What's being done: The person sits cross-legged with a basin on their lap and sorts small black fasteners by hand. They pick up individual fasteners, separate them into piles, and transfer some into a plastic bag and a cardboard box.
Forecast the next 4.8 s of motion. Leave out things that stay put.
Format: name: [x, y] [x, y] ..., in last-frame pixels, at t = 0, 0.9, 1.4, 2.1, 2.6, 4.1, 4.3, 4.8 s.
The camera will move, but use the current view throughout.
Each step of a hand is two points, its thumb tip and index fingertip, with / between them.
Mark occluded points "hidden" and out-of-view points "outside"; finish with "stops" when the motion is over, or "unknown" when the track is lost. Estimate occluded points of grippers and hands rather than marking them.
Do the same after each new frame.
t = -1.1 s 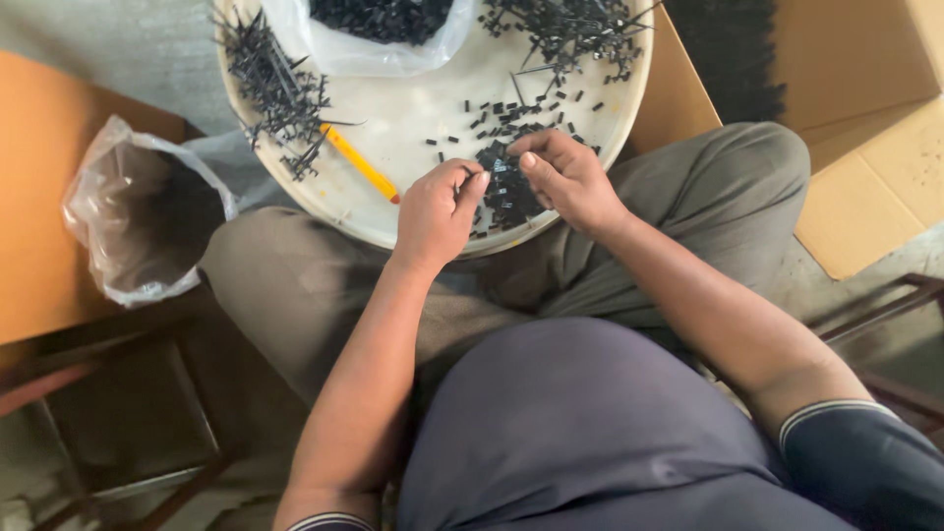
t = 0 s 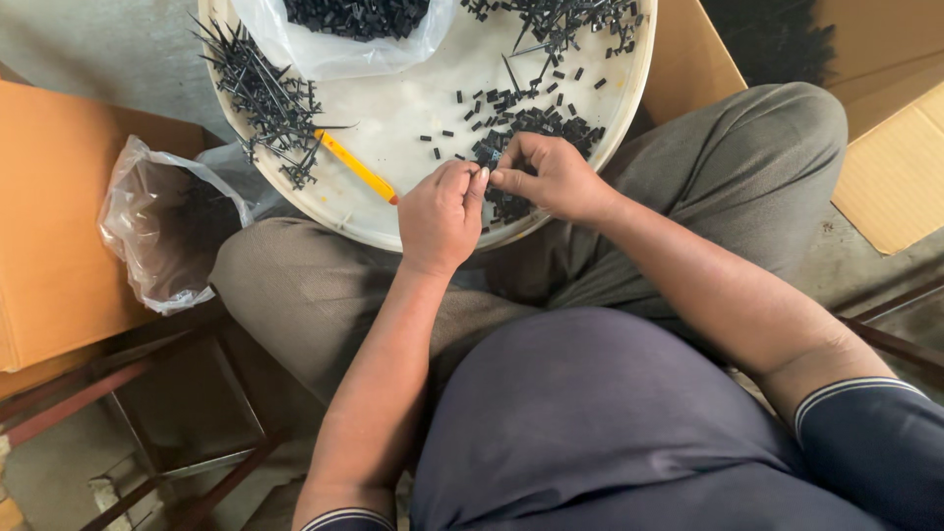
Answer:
bunch of black spiked fasteners: [469, 192] [447, 187] [471, 196] [429, 193] [416, 189] [478, 202] [478, 206] [463, 188]
single black plastic spike: [510, 72] [510, 72] [510, 72] [510, 72] [508, 87] [490, 166] hidden hidden
left hand: [480, 172]/[473, 178] [471, 164]/[466, 186] [493, 177]/[483, 187] [419, 152]/[429, 171] [419, 146]/[429, 141] [496, 181]/[489, 177] [491, 182]/[485, 177] [475, 169]/[468, 175]
right hand: [495, 175]/[504, 175] [496, 176]/[494, 159] [524, 134]/[522, 149] [504, 168]/[512, 162] [518, 112]/[527, 95] [501, 150]/[513, 169] [511, 133]/[519, 158] [491, 184]/[505, 180]

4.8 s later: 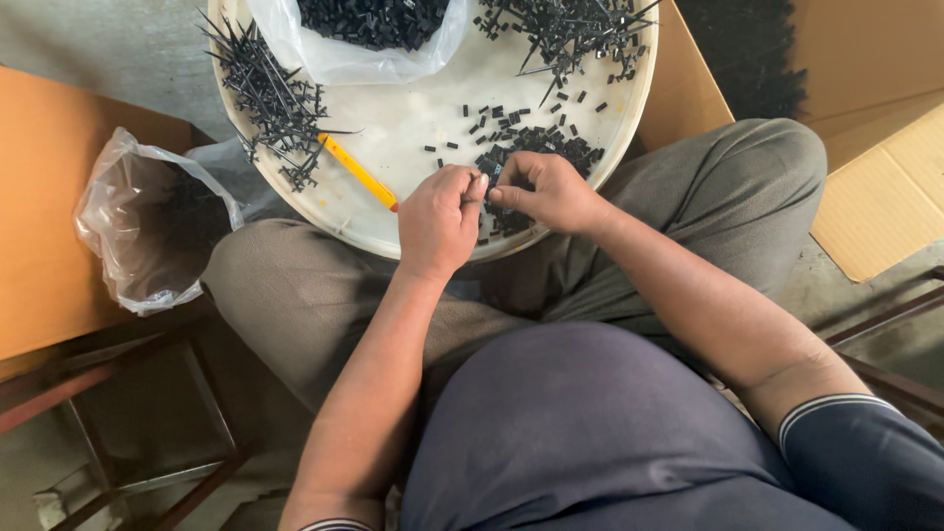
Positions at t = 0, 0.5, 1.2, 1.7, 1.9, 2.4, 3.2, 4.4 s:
bunch of black spiked fasteners: [468, 198] [433, 182] [458, 194] [443, 186] [411, 179] [391, 181] [288, 163] hidden
left hand: [480, 179]/[472, 185] [457, 159]/[456, 184] [481, 173]/[466, 186] [458, 168]/[455, 189] [418, 150]/[422, 168] [375, 144]/[382, 146] [249, 121]/[244, 140] [452, 415]/[410, 357]
right hand: [494, 195]/[507, 192] [519, 159]/[515, 157] [510, 157]/[511, 168] [484, 199]/[496, 192] [508, 175]/[521, 171] [546, 155]/[530, 141] [530, 228]/[525, 213] [525, 225]/[514, 199]

